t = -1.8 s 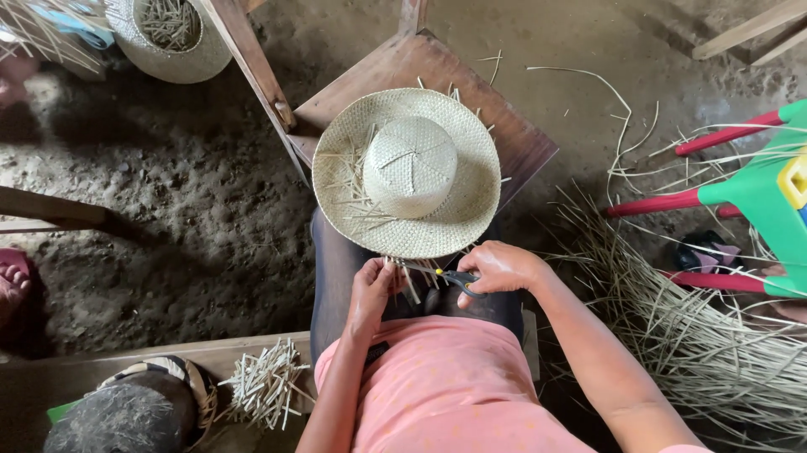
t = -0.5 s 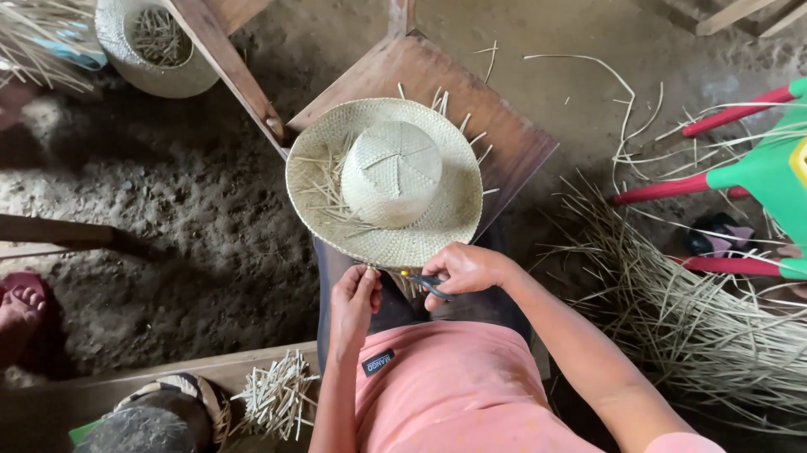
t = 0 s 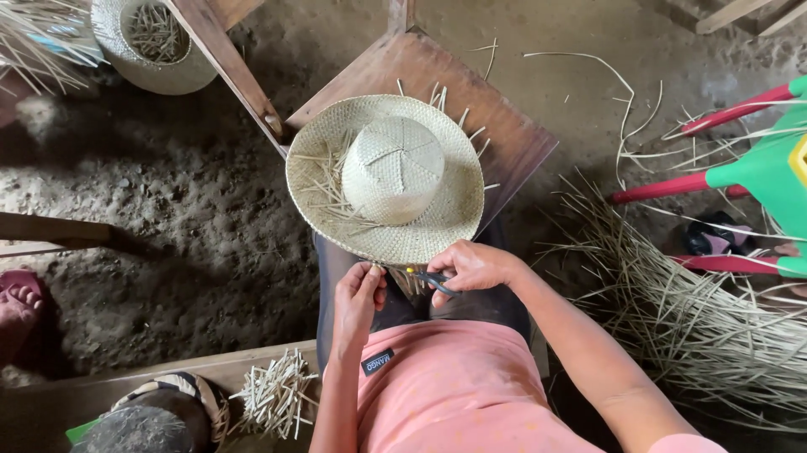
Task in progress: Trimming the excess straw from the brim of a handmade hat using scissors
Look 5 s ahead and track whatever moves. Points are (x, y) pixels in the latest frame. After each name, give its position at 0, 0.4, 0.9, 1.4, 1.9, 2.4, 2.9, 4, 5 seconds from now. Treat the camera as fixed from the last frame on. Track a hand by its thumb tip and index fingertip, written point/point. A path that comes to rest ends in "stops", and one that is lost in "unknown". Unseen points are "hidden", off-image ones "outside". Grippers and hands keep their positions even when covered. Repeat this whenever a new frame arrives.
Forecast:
black-handled scissors with yellow pivot: (420, 274) (417, 274) (429, 269) (446, 275) (439, 272) (440, 272) (441, 271) (433, 271) (437, 266)
left hand: (374, 269)/(384, 273) (373, 269)/(383, 274) (387, 274)/(383, 264) (389, 271)/(390, 272) (388, 268)/(391, 272) (388, 270)/(393, 273) (390, 269)/(393, 274) (397, 271)/(397, 276) (396, 270)/(398, 274)
right hand: (436, 307)/(436, 291) (432, 307)/(432, 293) (442, 304)/(441, 291) (464, 304)/(462, 287) (455, 304)/(455, 286) (456, 306)/(467, 286) (458, 305)/(470, 287) (448, 305)/(456, 286) (457, 298)/(457, 281)

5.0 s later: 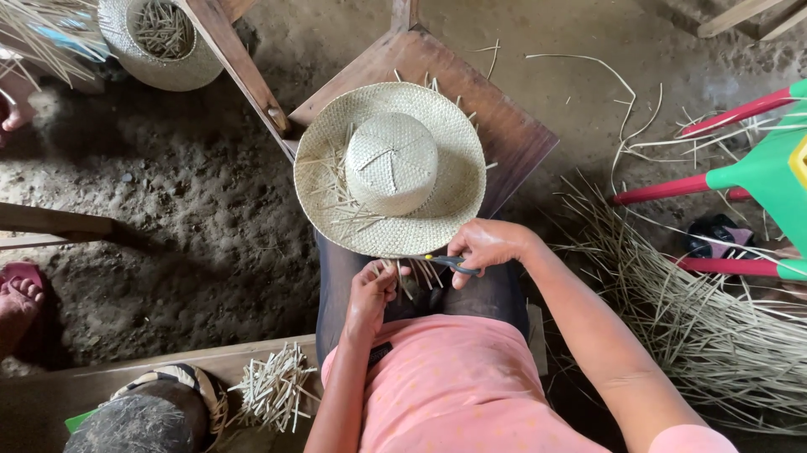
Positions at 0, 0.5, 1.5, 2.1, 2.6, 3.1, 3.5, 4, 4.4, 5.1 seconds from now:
woven straw hat: (390, 170) (389, 170) (388, 171) (387, 172) (388, 173) (388, 173) (388, 172) (387, 171) (399, 164) (452, 158)
black-handled scissors with yellow pivot: (438, 259) (446, 264) (452, 266) (450, 264) (441, 263) (438, 263) (437, 261) (452, 234) (452, 225) (478, 229)
left hand: (397, 264)/(398, 268) (404, 266)/(398, 273) (400, 270)/(407, 271) (398, 270)/(404, 272) (401, 272)/(406, 273) (401, 271)/(406, 272) (401, 272)/(407, 274) (331, 316)/(339, 315) (291, 381)/(295, 372) (411, 243)/(401, 224)
right hand: (457, 291)/(457, 275) (466, 292)/(464, 276) (472, 297)/(477, 279) (470, 291)/(470, 272) (458, 295)/(457, 271) (454, 293)/(454, 275) (457, 291)/(454, 275) (462, 265)/(447, 232) (456, 240)/(452, 221) (459, 245)/(474, 229)

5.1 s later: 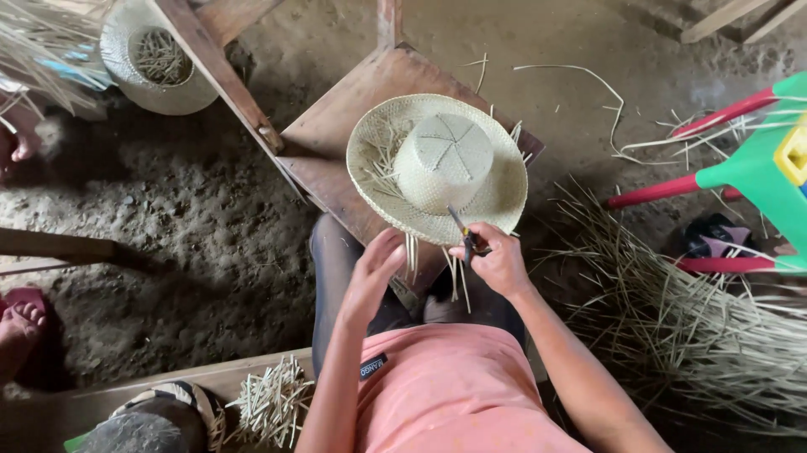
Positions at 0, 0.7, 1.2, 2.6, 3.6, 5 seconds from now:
black-handled scissors with yellow pivot: (467, 235) (465, 243) (461, 280) (460, 270) (452, 267) (447, 270)
left hand: (400, 252)/(391, 233) (413, 257)/(411, 262) (403, 260)/(409, 263) (403, 258)/(410, 264) (403, 257)/(409, 265) (405, 263)/(409, 271)
right hand: (449, 252)/(463, 236) (464, 264)/(470, 239) (478, 305)/(478, 297) (464, 300)/(469, 292) (468, 294)/(460, 281) (457, 301)/(455, 290)

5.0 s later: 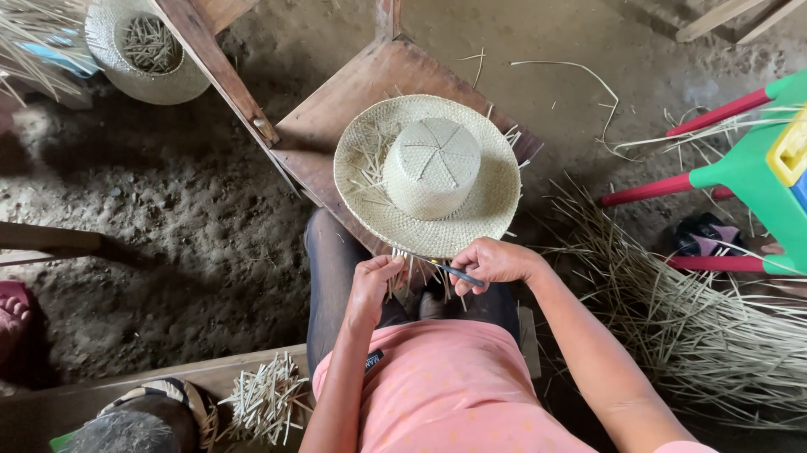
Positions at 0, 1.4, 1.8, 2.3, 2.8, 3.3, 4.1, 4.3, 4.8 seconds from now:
black-handled scissors with yellow pivot: (445, 267) (439, 269) (438, 269) (449, 242) (454, 232) (454, 227) (470, 277) (462, 275) (449, 266)
left hand: (401, 259)/(405, 268) (402, 262)/(405, 271) (399, 266)/(403, 273) (288, 371)/(287, 390) (352, 302)/(355, 289) (432, 251)/(427, 248) (398, 255)/(407, 264) (399, 256)/(408, 266) (406, 258)/(414, 267)
right hand: (455, 298)/(453, 287) (449, 300)/(445, 286) (448, 303)/(446, 290) (447, 269)/(446, 237) (445, 253)/(450, 235) (439, 250)/(445, 231) (486, 313)/(491, 292) (476, 309)/(485, 290) (464, 301)/(471, 281)

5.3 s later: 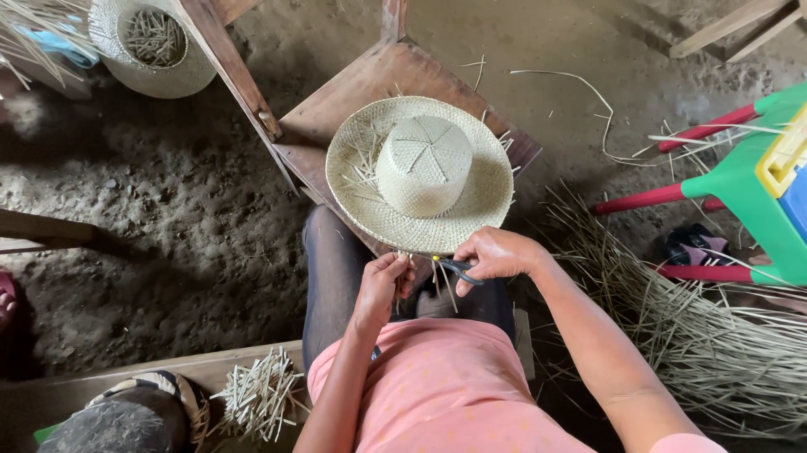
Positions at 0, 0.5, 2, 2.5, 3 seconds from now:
black-handled scissors with yellow pivot: (445, 263) (442, 263) (458, 232) (456, 280) (445, 270)
left hand: (404, 255)/(411, 265) (403, 257)/(409, 265) (424, 252)/(424, 254) (389, 260)/(396, 263) (394, 260)/(401, 266)
right hand: (459, 297)/(467, 278) (457, 296)/(460, 281) (441, 249)/(450, 234) (471, 316)/(480, 296) (456, 304)/(461, 292)

